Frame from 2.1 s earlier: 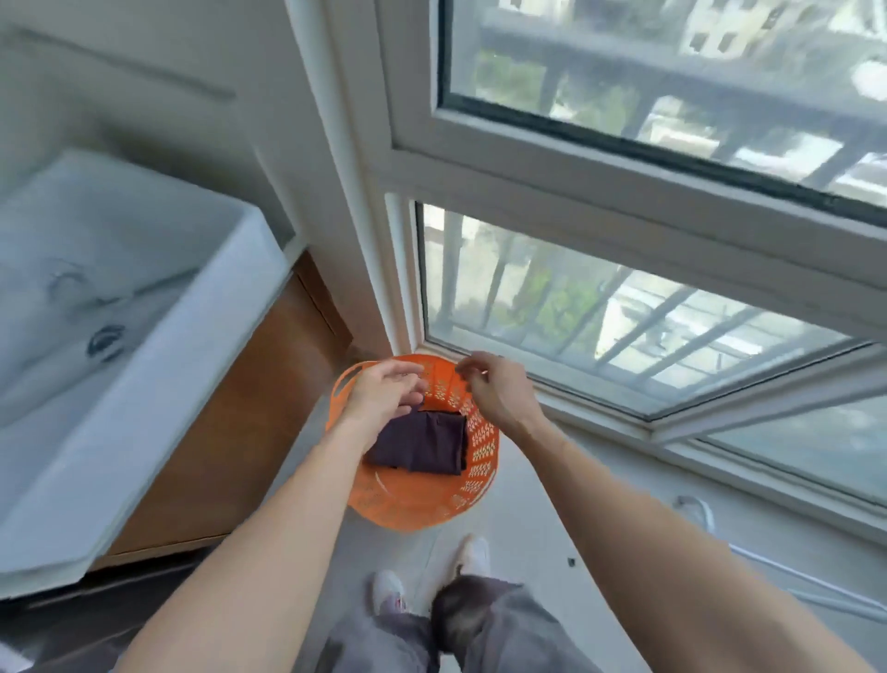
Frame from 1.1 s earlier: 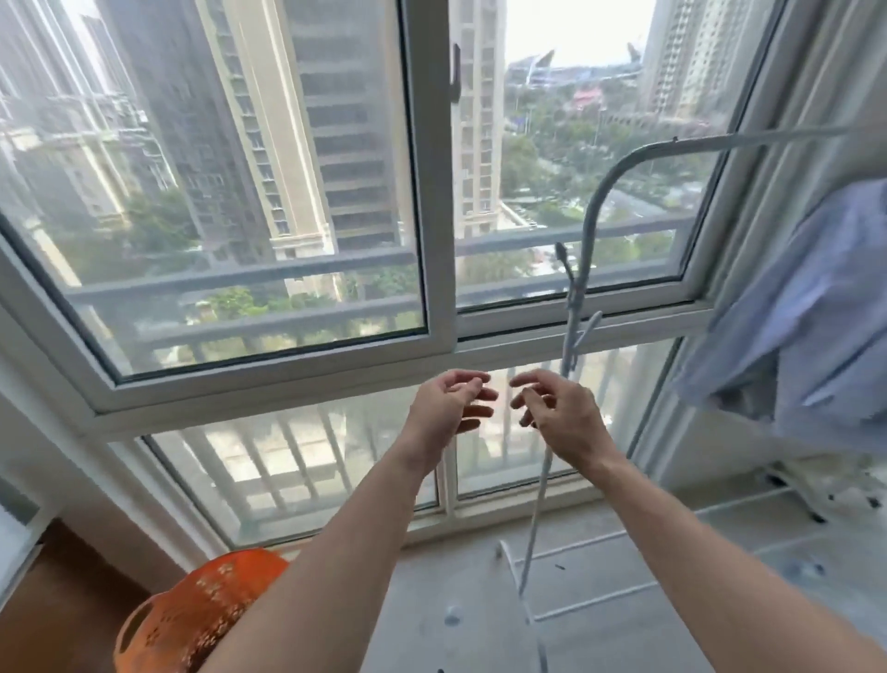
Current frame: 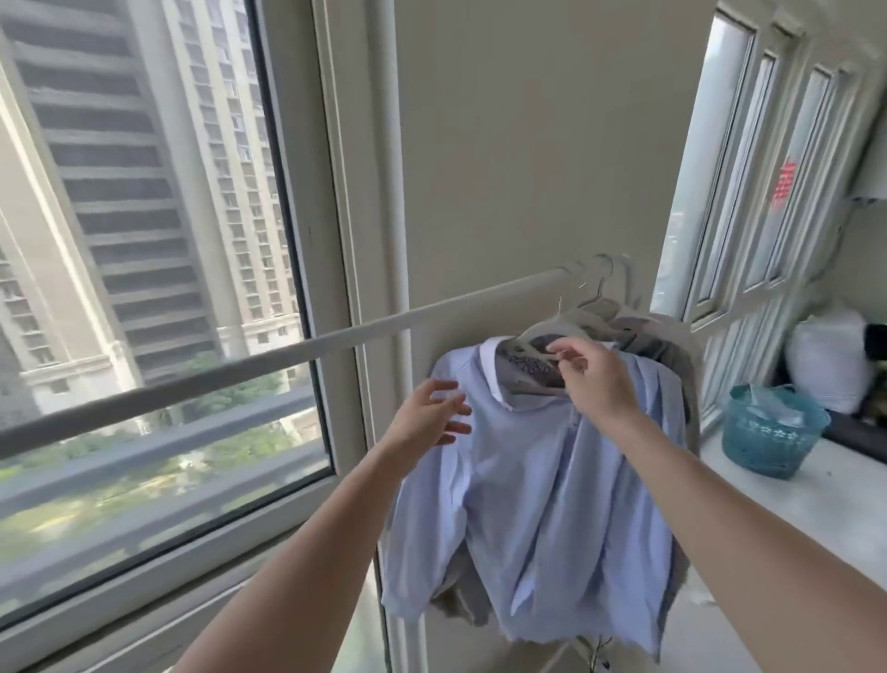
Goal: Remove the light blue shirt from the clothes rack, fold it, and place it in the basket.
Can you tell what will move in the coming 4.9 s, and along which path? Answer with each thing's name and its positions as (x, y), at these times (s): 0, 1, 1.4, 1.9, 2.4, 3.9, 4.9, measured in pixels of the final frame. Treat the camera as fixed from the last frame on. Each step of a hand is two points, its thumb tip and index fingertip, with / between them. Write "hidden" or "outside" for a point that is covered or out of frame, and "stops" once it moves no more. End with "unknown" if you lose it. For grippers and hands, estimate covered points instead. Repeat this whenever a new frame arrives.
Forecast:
light blue shirt: (541, 493) (471, 500) outside outside hidden hidden hidden
white clothes hanger: (554, 329) (445, 382) outside hidden hidden hidden hidden
left hand: (462, 392)/(460, 389) (364, 457)/(356, 407) outside unknown
right hand: (565, 367)/(548, 356) (445, 375)/(468, 387) outside unknown

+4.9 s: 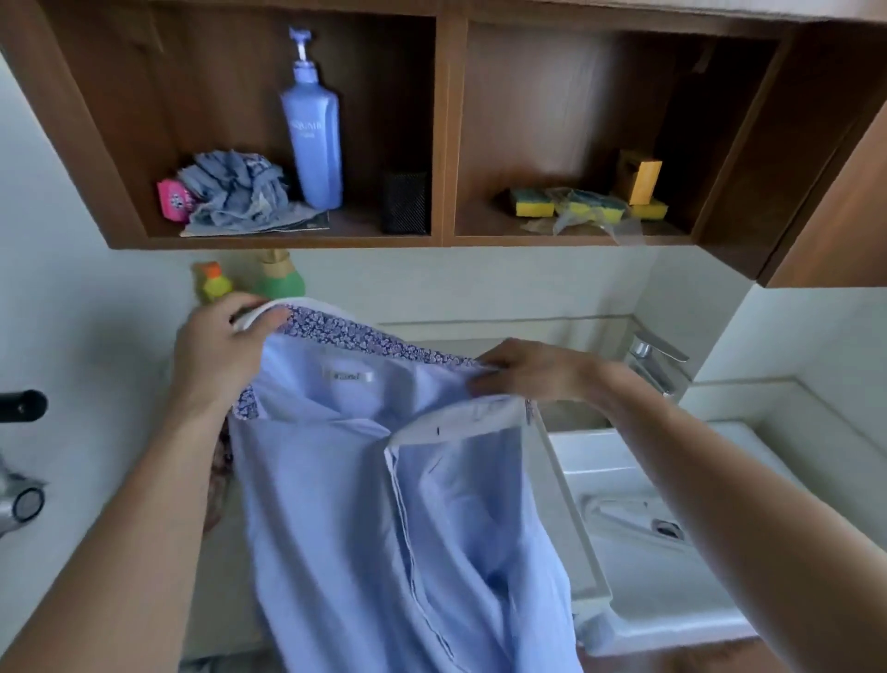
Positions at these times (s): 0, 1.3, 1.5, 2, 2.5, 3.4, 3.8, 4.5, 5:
light blue shirt: (402, 513) (419, 436) (417, 434) (418, 426) (428, 438) (435, 491) (432, 490) (422, 509) (420, 515)
left hand: (286, 313)/(279, 309) (388, 384)/(377, 374) (374, 402)/(363, 397) (371, 384)/(362, 372) (418, 415)/(404, 400) (426, 609)/(431, 571) (377, 583)/(399, 540) (320, 589)/(339, 584) (304, 613)/(333, 592)
right hand: (475, 387)/(502, 395) (450, 384)/(456, 365) (454, 383)/(460, 370) (456, 359)/(460, 352) (454, 408)/(451, 393) (445, 601)/(460, 503) (483, 548)/(475, 533) (478, 558)/(487, 523) (509, 550)/(514, 522)

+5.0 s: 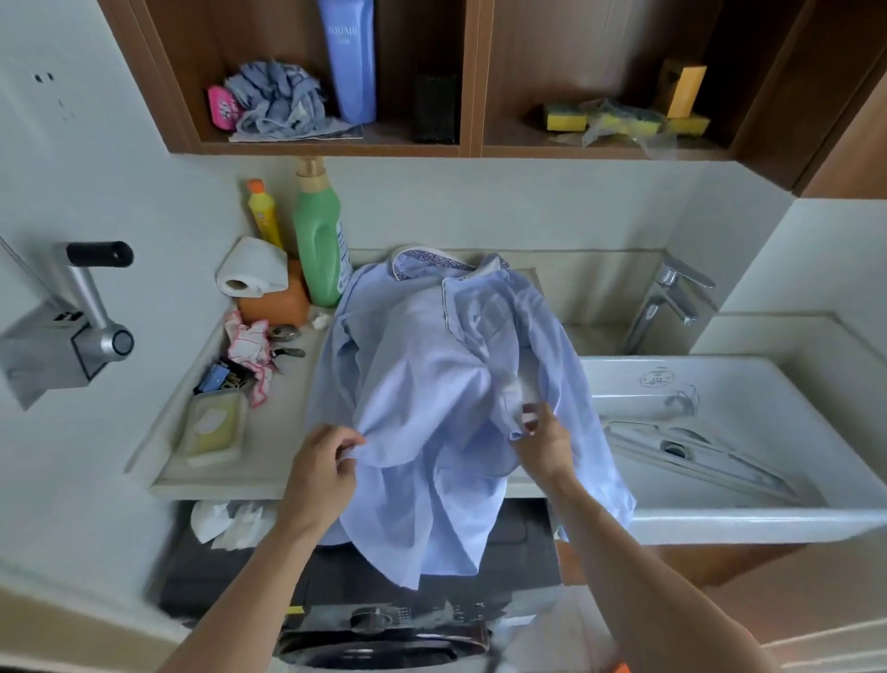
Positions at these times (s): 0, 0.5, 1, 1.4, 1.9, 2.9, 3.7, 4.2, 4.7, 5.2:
light blue shirt: (437, 395) (449, 393) (442, 423) (427, 424) (437, 430) (437, 436) (435, 426) (444, 420) (444, 410) (431, 424)
left hand: (337, 460)/(360, 444) (294, 386)/(320, 366) (299, 489)/(321, 485) (293, 449)/(297, 440) (328, 422)/(330, 436) (283, 422)/(333, 421) (328, 498)/(318, 532) (394, 525)/(365, 608) (383, 508)/(387, 514) (349, 534)/(363, 528)
right hand: (515, 433)/(521, 412) (618, 313)/(587, 283) (601, 481)/(567, 484) (591, 420)/(574, 407) (582, 431)/(559, 436) (551, 449)/(540, 464) (525, 502)/(530, 493) (489, 547)/(485, 546) (380, 493)/(378, 483) (445, 504)/(427, 505)

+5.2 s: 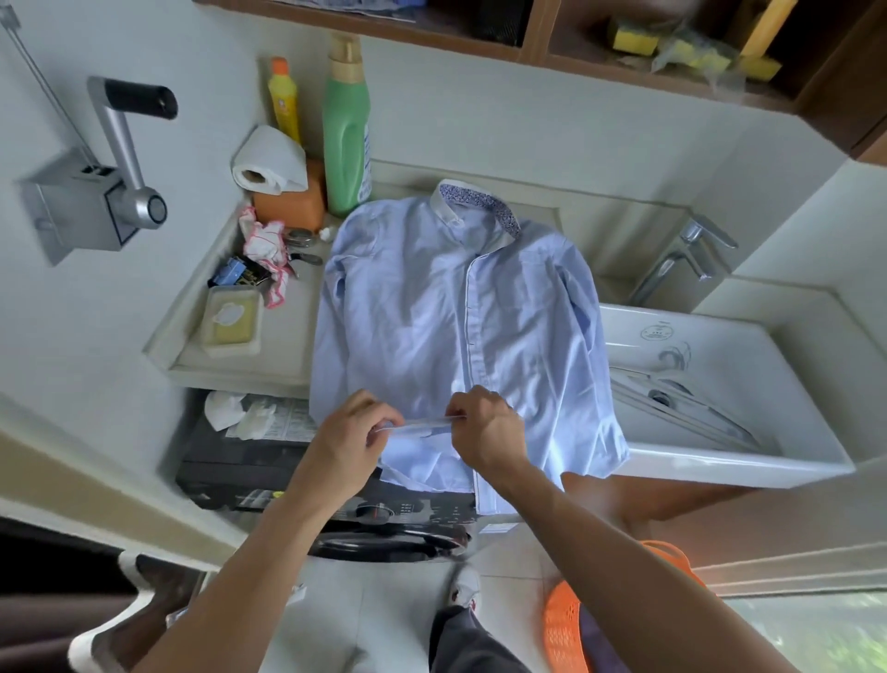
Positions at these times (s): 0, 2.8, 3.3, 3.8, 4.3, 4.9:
light blue shirt: (464, 340) (477, 289) (473, 298) stops
left hand: (379, 432)/(395, 427) (421, 197)/(423, 211) (400, 218)/(371, 233) (363, 252)/(360, 234) (367, 256)/(353, 239) (343, 276)/(338, 272)
right hand: (469, 416)/(450, 416) (573, 279)/(570, 255) (537, 256)/(536, 249) (528, 237)/(534, 230) (521, 264)/(525, 255) (450, 267)/(446, 252)

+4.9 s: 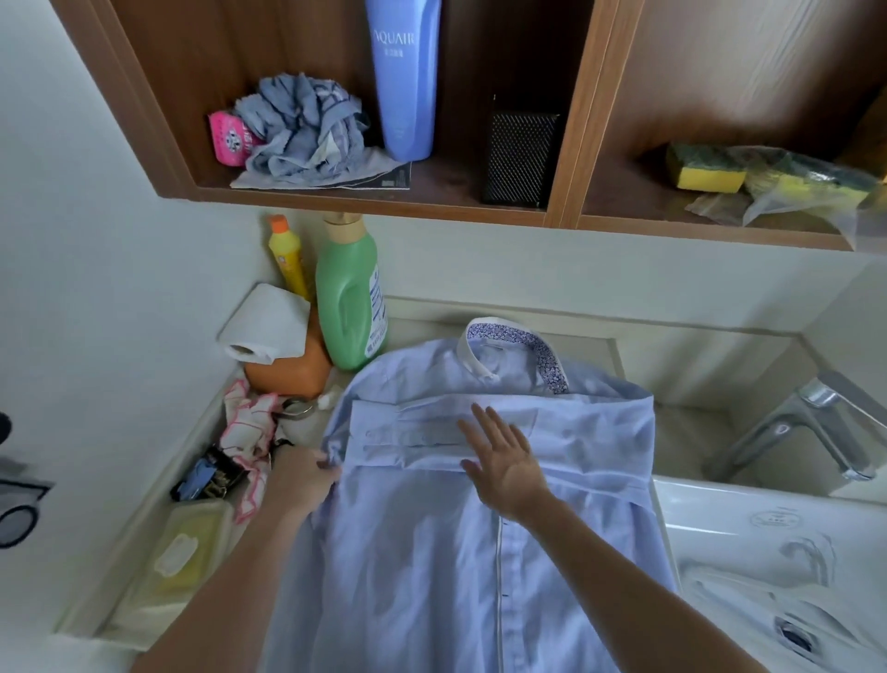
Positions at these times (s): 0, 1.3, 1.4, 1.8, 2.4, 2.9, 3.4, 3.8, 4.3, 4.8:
light blue shirt: (492, 506) (449, 568) (447, 580) (462, 571) (492, 534) (493, 509) (496, 501) (493, 492) (495, 484) (497, 477)
left hand: (330, 472)/(317, 481) (256, 403)/(276, 396) (261, 403)/(282, 409) (343, 421)/(356, 423) (381, 465)/(372, 447) (356, 450)/(355, 429) (395, 415)/(390, 390) (403, 433)/(382, 411) (399, 415)/(379, 390) (421, 376)/(419, 355)
right hand: (464, 462)/(463, 428) (244, 481)/(254, 479) (290, 429)/(282, 422) (380, 417)/(357, 425) (611, 471)/(594, 490) (602, 412)/(598, 419) (583, 435)/(584, 414) (563, 448)/(573, 427) (598, 428)/(621, 409) (585, 387)/(596, 376)

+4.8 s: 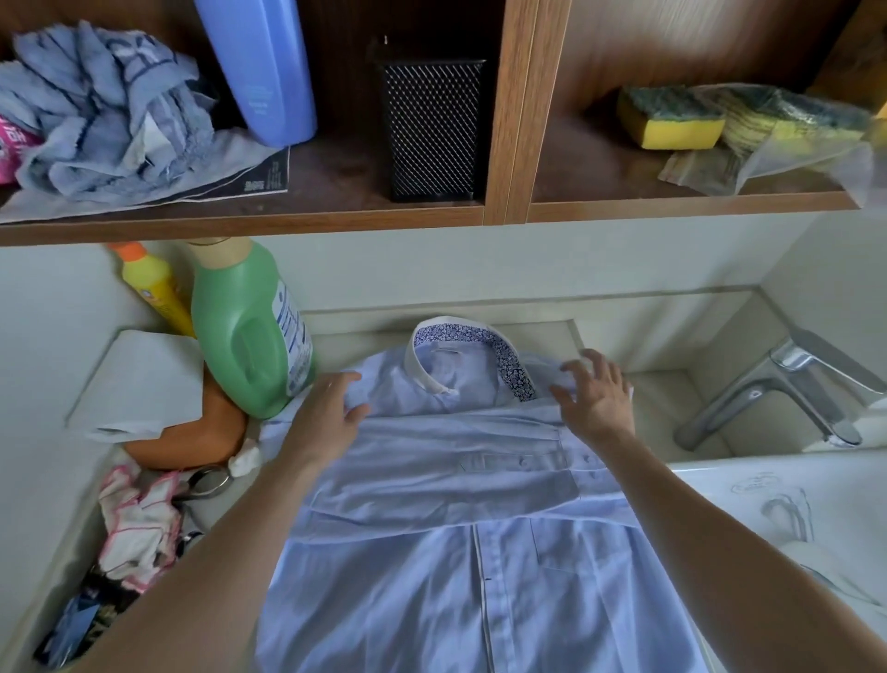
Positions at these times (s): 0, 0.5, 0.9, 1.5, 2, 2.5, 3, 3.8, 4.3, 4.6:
light blue shirt: (471, 513) (473, 499) (474, 515) (475, 603) (478, 589) (480, 609) (471, 586) (478, 595) (471, 567) (489, 558)
left hand: (363, 409)/(357, 383) (411, 356)/(407, 333) (399, 361)/(400, 361) (397, 549)/(391, 583) (364, 499)/(365, 513) (448, 478)/(426, 439) (378, 495)/(348, 448) (334, 475)/(314, 446) (301, 394)/(285, 383) (287, 406)/(270, 407)
right hand: (554, 388)/(564, 372) (517, 357)/(505, 344) (537, 372)/(516, 350) (546, 517)/(552, 518) (581, 485)/(569, 510) (461, 467)/(465, 443) (557, 466)/(569, 432) (589, 457)/(608, 445) (586, 390)/(594, 387) (631, 378)/(614, 353)

